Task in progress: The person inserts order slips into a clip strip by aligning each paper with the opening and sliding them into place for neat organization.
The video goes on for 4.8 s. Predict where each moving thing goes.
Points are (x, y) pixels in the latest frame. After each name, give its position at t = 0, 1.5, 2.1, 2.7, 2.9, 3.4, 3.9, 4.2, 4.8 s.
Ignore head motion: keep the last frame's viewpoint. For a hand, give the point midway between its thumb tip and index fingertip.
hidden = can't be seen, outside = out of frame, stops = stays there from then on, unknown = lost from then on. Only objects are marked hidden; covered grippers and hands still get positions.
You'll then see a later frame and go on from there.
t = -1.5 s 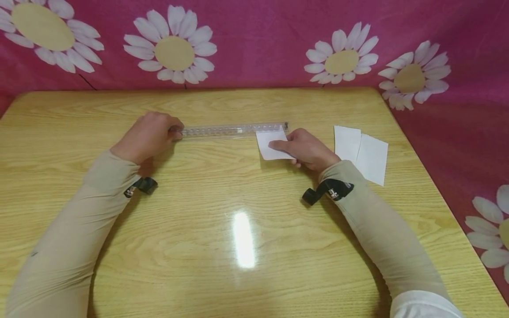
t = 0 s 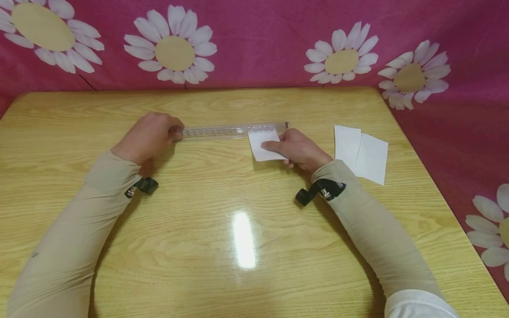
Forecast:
white paper order slip: (266, 144) (257, 145) (252, 145) (248, 146) (246, 145) (241, 146) (237, 147) (233, 147) (227, 147)
right hand: (274, 149) (265, 149) (260, 148) (255, 148) (252, 148) (248, 149) (244, 148) (240, 150) (235, 150)

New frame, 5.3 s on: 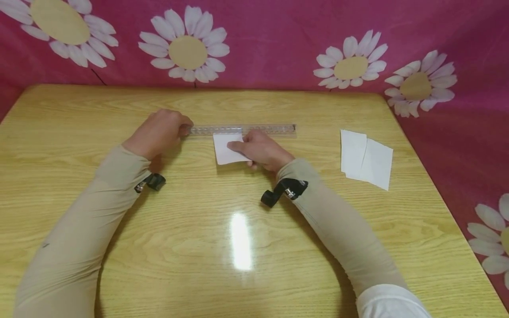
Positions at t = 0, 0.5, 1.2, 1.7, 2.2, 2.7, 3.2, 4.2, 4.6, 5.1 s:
white paper order slip: (229, 147) (223, 147) (214, 147) (210, 147) (206, 148) (200, 148) (196, 148) stops
right hand: (238, 149) (232, 150) (224, 150) (220, 150) (215, 150) (209, 152) (204, 152) stops

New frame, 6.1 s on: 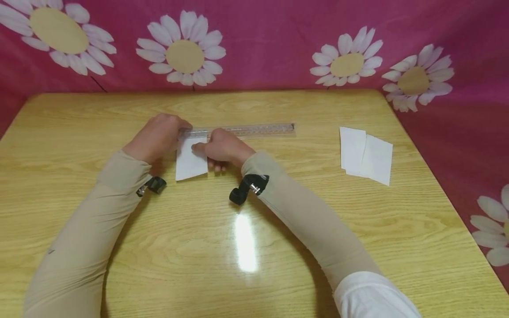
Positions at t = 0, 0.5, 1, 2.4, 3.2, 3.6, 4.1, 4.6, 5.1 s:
right hand: (206, 156) (218, 155) (242, 146) (314, 122) (334, 122) (343, 122) (354, 128) (369, 143) (371, 156)

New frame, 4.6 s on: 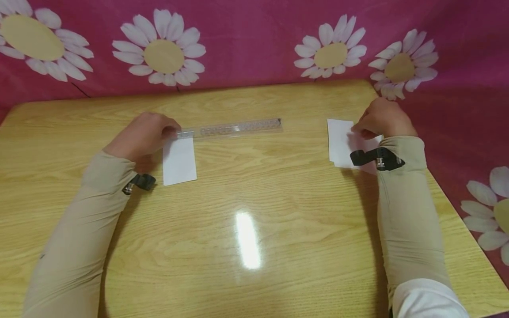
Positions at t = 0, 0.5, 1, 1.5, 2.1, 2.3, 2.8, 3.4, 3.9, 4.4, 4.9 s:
white paper order slip: (365, 148) (365, 148) (367, 150) (367, 150) (365, 149) (364, 148) (365, 148) (365, 145) (365, 139) (364, 129) (358, 122)
right hand: (356, 135) (359, 147) (359, 149) (363, 151) (360, 151) (361, 149) (362, 149) (362, 147) (364, 145) (364, 128) (355, 119)

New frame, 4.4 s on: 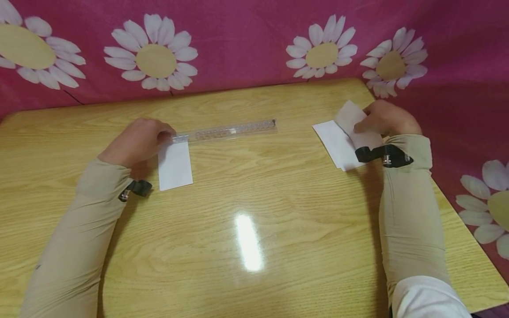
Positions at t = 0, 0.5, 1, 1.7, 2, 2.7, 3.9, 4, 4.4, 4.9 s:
white paper order slip: (358, 127) (351, 120) (340, 117) (326, 116) (323, 116) (316, 118) (304, 126) (303, 126) stops
right hand: (358, 126) (348, 118) (339, 115) (325, 112) (321, 114) (316, 120) (306, 129) (305, 129) stops

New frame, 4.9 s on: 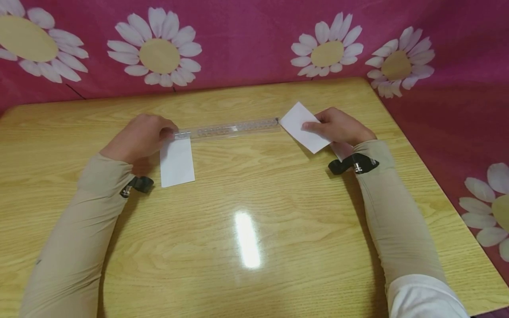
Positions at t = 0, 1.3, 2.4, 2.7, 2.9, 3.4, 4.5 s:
white paper order slip: (305, 127) (306, 129) (302, 133) (300, 135) (300, 136) (295, 138) (290, 137)
right hand: (305, 130) (306, 132) (301, 134) (300, 135) (299, 136) (295, 139) (291, 142)

